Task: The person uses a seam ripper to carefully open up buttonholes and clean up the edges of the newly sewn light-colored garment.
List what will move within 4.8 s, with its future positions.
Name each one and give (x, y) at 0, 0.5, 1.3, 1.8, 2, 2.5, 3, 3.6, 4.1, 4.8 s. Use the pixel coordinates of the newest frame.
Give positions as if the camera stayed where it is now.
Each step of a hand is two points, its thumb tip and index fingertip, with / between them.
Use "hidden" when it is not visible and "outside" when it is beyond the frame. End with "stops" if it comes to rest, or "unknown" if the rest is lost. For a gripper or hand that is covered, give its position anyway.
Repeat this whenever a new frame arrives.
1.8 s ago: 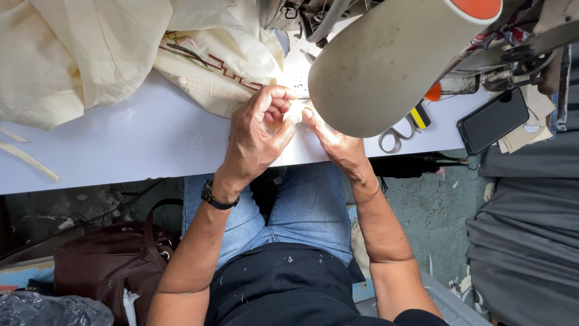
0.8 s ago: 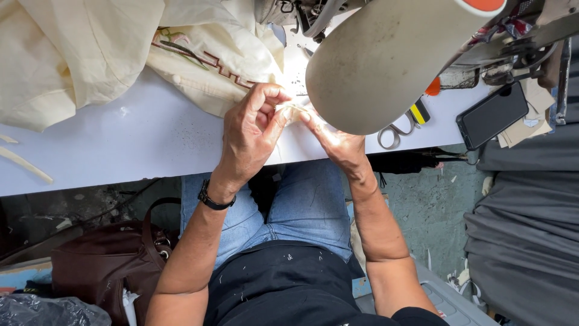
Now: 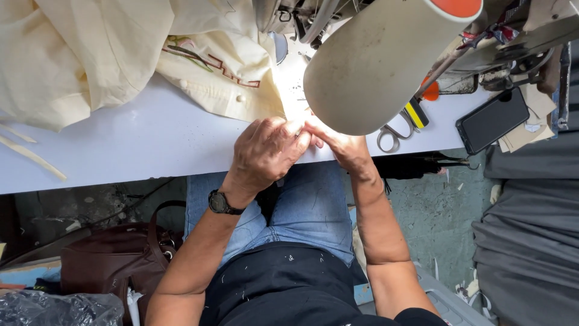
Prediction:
cream embroidered garment: (176, 55) (175, 54) (174, 55) (174, 58) (175, 58) (172, 56) (168, 54) (166, 53) (164, 57) (167, 58)
left hand: (308, 130)/(311, 131) (295, 134)/(296, 128) (294, 137)/(298, 126) (289, 130)/(299, 124) (289, 139)/(300, 129) (291, 124)/(289, 124) (287, 120)/(284, 117) (283, 120)/(283, 114) (276, 123)/(275, 123) (280, 129)/(280, 129)
right hand: (312, 122)/(310, 127) (309, 120)/(308, 127) (307, 122)/(305, 129) (304, 123)/(303, 131) (303, 123)/(302, 131) (301, 123)/(298, 133) (293, 124)/(292, 114) (287, 127)/(290, 115) (286, 131)/(289, 120) (293, 128)/(293, 118)

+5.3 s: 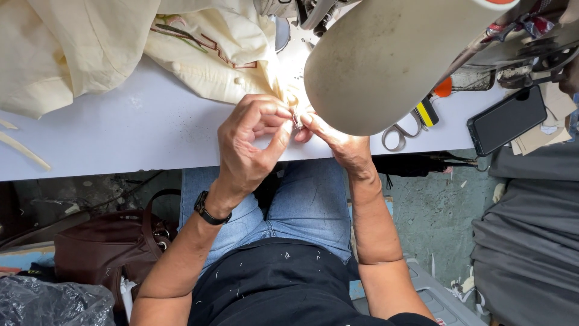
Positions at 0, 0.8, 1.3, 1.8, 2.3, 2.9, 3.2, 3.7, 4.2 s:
left hand: (287, 123)/(286, 115) (286, 117)/(285, 118) (286, 129)/(283, 130) (299, 125)/(293, 109) (279, 113)/(282, 107) (273, 108)/(271, 102) (276, 113)/(282, 107) (285, 114)/(288, 104) (283, 110)/(284, 97)
right hand: (298, 123)/(301, 106) (295, 124)/(296, 113) (295, 123)/(299, 109) (301, 122)/(301, 109) (285, 123)/(298, 100) (297, 111)/(304, 110) (298, 116)/(295, 117) (291, 115)/(293, 110) (291, 110)/(291, 113)

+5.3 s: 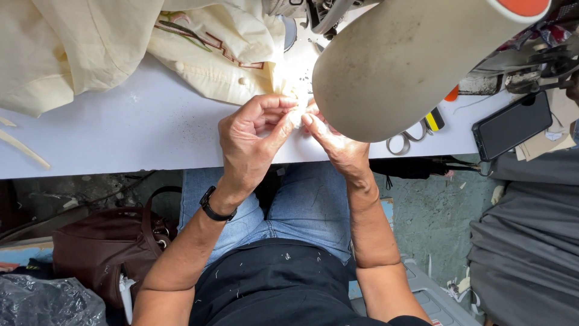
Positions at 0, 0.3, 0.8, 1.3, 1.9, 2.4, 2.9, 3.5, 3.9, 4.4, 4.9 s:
left hand: (293, 115)/(293, 102) (294, 115)/(292, 103) (296, 120)/(291, 114) (291, 114)/(278, 108) (294, 117)/(287, 115) (311, 139)/(313, 131) (284, 93)/(279, 82) (285, 101)/(284, 106) (288, 106)/(285, 99) (283, 103)/(278, 110) (275, 107)/(282, 103)
right hand: (300, 117)/(301, 111) (303, 116)/(303, 111) (305, 118)/(306, 119) (306, 118)/(307, 120) (300, 121)/(303, 112) (303, 108)/(305, 94) (297, 98)/(300, 92) (300, 101)/(301, 103) (297, 101)/(296, 97) (296, 101)/(296, 96) (294, 102)/(292, 99)

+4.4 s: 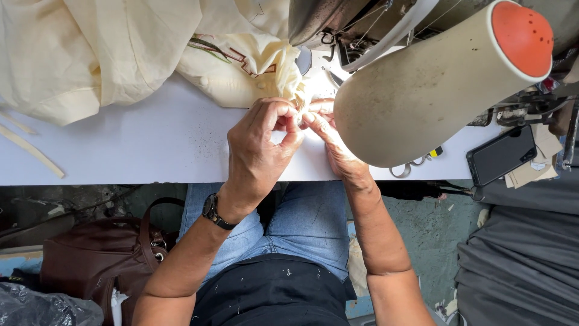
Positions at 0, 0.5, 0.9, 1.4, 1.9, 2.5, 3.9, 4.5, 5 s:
cream embroidered garment: (196, 51) (198, 50) (198, 49) (198, 50) (198, 51) (195, 47) (204, 60) stops
black-handled metal scissors: (407, 166) (407, 166) (407, 166) (407, 166) (407, 166) (407, 166) (372, 176) (369, 188) (366, 188)
left hand: (295, 113)/(291, 119) (288, 116)/(295, 113) (296, 118)/(299, 107) (290, 113)/(290, 119) (293, 120)/(294, 121) (293, 117)/(295, 114) (323, 143)/(314, 129) (323, 145)/(321, 133) (327, 146)/(330, 138)
right hand: (304, 113)/(304, 108) (303, 113)/(302, 111) (303, 112)/(301, 111) (299, 115)/(298, 111) (304, 114)/(303, 113) (323, 121)/(313, 118) (336, 154)/(346, 162) (331, 143)/(333, 148) (335, 153)/(343, 149)

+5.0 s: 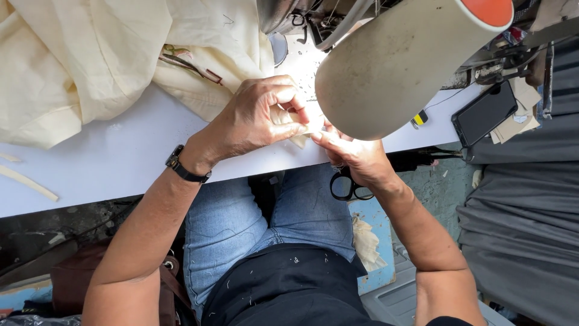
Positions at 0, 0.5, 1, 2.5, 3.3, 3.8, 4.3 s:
black-handled metal scissors: (345, 163) (345, 161) (343, 163) (339, 164) (348, 168) (327, 189) (327, 189)
left hand: (303, 129)/(305, 121) (304, 123)/(301, 117) (304, 122)/(304, 113) (300, 116)/(297, 112) (295, 112)/(299, 101) (296, 111)/(300, 100) (299, 117)/(302, 108)
right hand: (314, 135)/(321, 130) (313, 125)/(327, 138) (314, 135)/(323, 133) (312, 138)/(320, 134) (342, 120)/(342, 160) (313, 145)/(289, 146) (310, 142)/(287, 137)

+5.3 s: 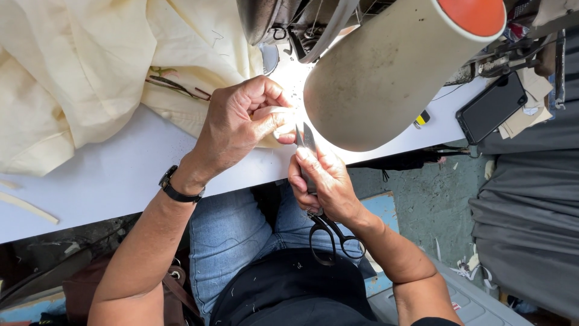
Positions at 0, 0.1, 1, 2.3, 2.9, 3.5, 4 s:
cream embroidered garment: (155, 80) (157, 82) (151, 91) (148, 101) (147, 102) (144, 101) (143, 105)
black-handled metal scissors: (317, 195) (318, 195) (326, 192) (331, 195) (327, 196) (313, 191) (316, 194)
left hand: (291, 117)/(292, 111) (285, 112)/(287, 105) (275, 160)/(271, 142) (282, 150)/(277, 153) (268, 147)/(270, 141) (277, 158)/(278, 152) (270, 160)/(267, 150)
right hand: (303, 150)/(281, 137) (307, 148)/(285, 144) (300, 149)/(305, 147) (309, 148)/(308, 149) (302, 151)/(309, 159) (284, 152)/(286, 146) (286, 154)/(287, 155)

